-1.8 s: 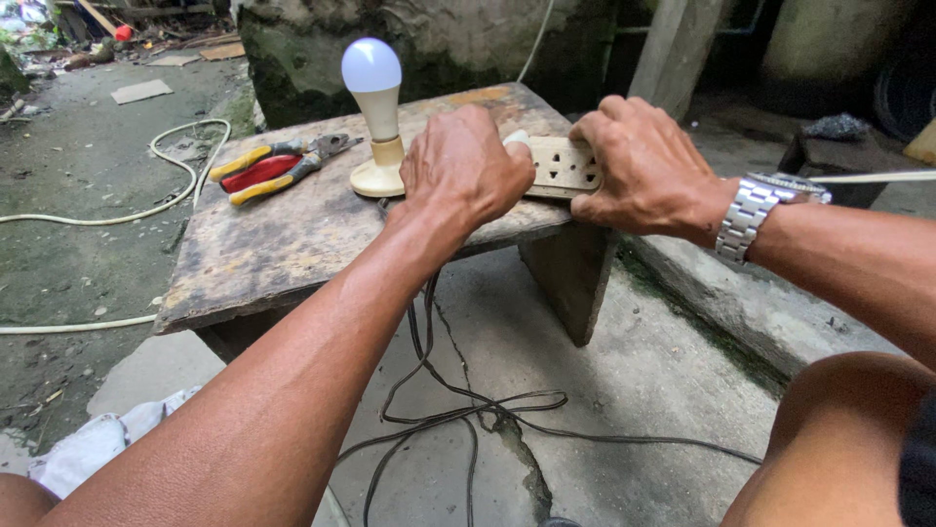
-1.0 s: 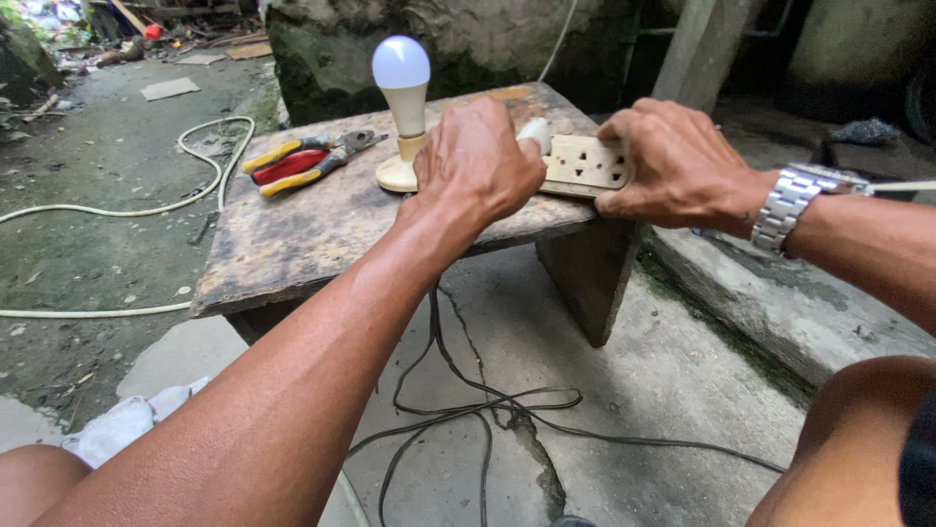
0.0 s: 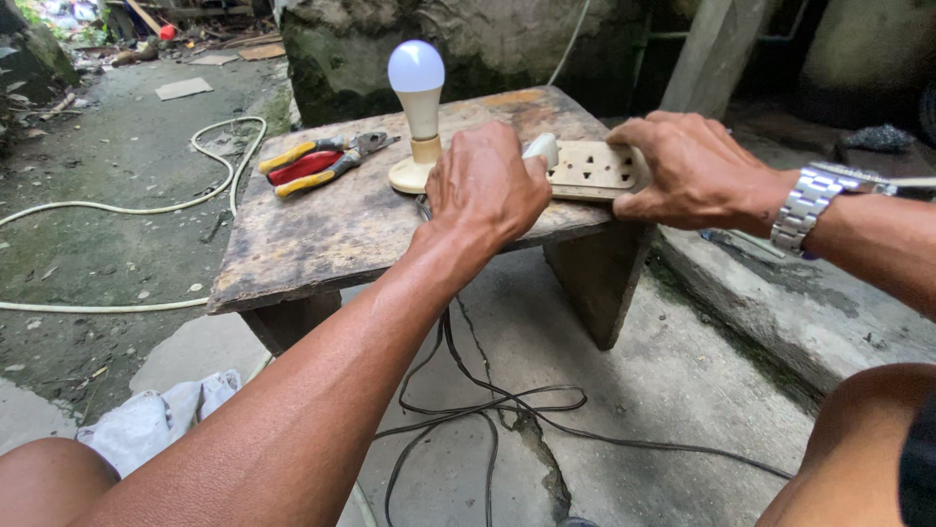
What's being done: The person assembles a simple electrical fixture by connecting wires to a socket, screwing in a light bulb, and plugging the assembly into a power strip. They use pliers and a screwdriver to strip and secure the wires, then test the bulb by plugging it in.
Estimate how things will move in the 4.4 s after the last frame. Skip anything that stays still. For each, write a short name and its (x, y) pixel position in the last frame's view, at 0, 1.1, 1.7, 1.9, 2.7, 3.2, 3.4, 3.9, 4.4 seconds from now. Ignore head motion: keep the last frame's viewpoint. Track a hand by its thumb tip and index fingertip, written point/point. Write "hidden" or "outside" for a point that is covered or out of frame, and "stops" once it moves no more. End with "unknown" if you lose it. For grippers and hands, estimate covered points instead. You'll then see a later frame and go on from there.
white plug with black cord: (541, 151) (544, 148) (553, 137) (554, 135) (554, 134) (570, 160) (566, 159) (567, 160) (557, 155)
left hand: (529, 171)/(517, 185) (532, 163)/(522, 164) (550, 153)/(529, 155) (554, 150)/(530, 152) (556, 148)/(531, 153) (550, 176)/(540, 186) (551, 178)/(537, 191) (565, 174)/(540, 187) (559, 170)/(535, 184)

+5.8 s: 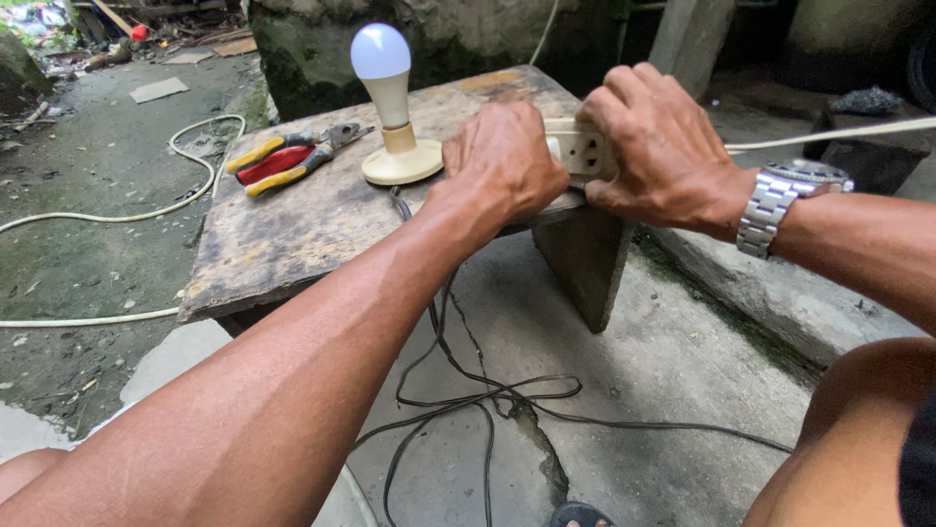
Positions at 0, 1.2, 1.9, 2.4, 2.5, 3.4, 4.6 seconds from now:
cream power strip: (582, 151) (582, 149) (575, 151) (583, 146) (580, 148) hidden (599, 162)
white plug with black cord: (553, 149) hidden (528, 124) (445, 172) (443, 175) (380, 161) hidden
black electrical tape roll: hidden hidden hidden (501, 133) (501, 133) (466, 108) (327, 152)
left hand: (541, 159)/(524, 170) (555, 161)/(535, 151) (511, 141)/(506, 146) (445, 181)/(431, 178) (444, 181)/(429, 179) (374, 194)/(363, 206) (297, 125)/(359, 182)
right hand: (591, 185)/(595, 124) (589, 189)/(596, 122) (593, 188)/(609, 137) (575, 162)/(591, 123) (556, 142)/(568, 108) (476, 119)/(505, 135) (319, 167)/(339, 145)

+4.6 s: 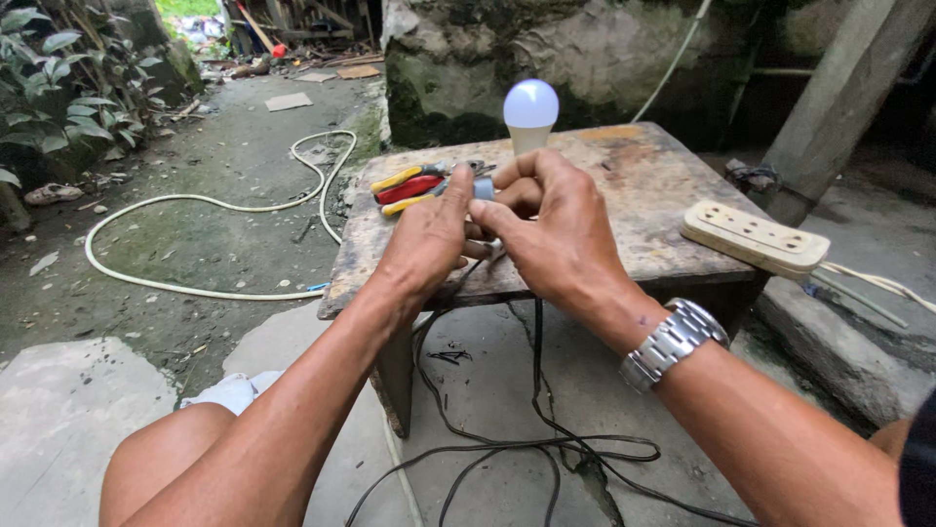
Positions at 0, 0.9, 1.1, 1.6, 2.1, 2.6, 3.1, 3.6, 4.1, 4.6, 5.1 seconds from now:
black electrical tape roll: (483, 190) (470, 207) (464, 211) (451, 223) (433, 216) (465, 203) (457, 232) (450, 232) (437, 221) hidden hidden
yellow-handled pliers and red screwdriver: (417, 186) (417, 186) (417, 186) (417, 186) (417, 186) (417, 186) (431, 179) (423, 184) (389, 202) (388, 240) (381, 227)
left hand: (464, 165)/(494, 218) (462, 172)/(489, 218) (459, 169)/(486, 211) (445, 172)/(462, 215) (416, 171)/(444, 222) (429, 138)/(405, 161) (446, 210)/(401, 184) (433, 210)/(395, 204) (412, 202)/(402, 207) (420, 250)/(413, 240) (398, 199)/(408, 209)
right hand: (480, 205)/(498, 186) (467, 215)/(476, 194) (466, 214)/(472, 191) (464, 217)/(471, 196) (494, 218)/(505, 209) (445, 188)/(462, 191) (451, 185)/(445, 210) (440, 169)/(433, 212) (424, 142)/(419, 189) (367, 182)/(373, 198) (365, 158)/(374, 183)

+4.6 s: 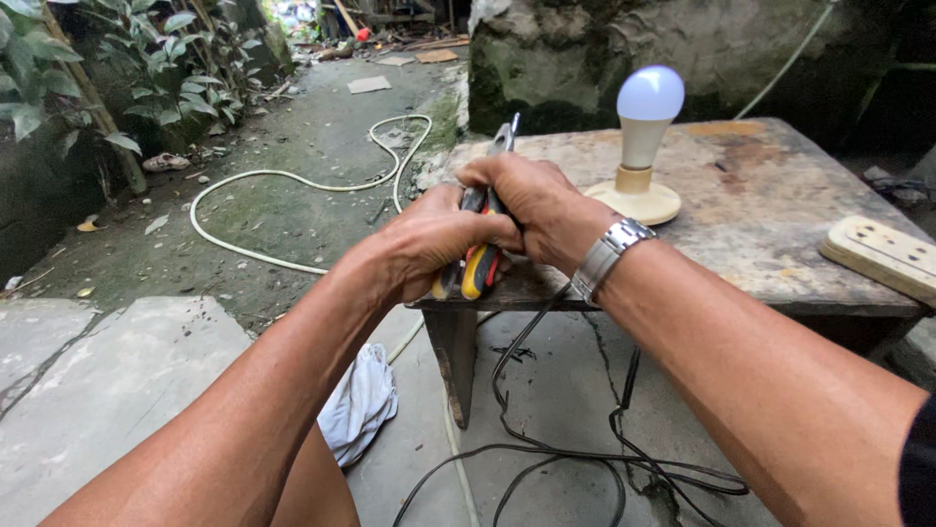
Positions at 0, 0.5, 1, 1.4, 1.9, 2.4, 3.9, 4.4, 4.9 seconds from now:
black electrical tape roll: hidden hidden hidden hidden hidden hidden hidden (460, 229) (413, 291)
yellow-handled pliers and red screwdriver: (483, 227) (482, 214) (495, 229) (509, 228) (509, 240) (497, 241) (515, 247) (500, 272) (454, 341)
left hand: (517, 240)/(508, 229) (504, 185)/(509, 197) (504, 212)/(499, 197) (517, 190)/(486, 182) (525, 210)/(510, 207) (525, 227)/(513, 194) (549, 238)/(503, 196) (360, 307)/(356, 331) (354, 471)/(315, 463)
right hand: (466, 165)/(469, 183) (471, 141)/(475, 167) (461, 154)/(461, 187) (488, 158)/(487, 165) (489, 156)/(486, 176) (466, 153)/(472, 175) (493, 161)/(498, 174) (450, 189)/(462, 201) (398, 250)/(413, 262)

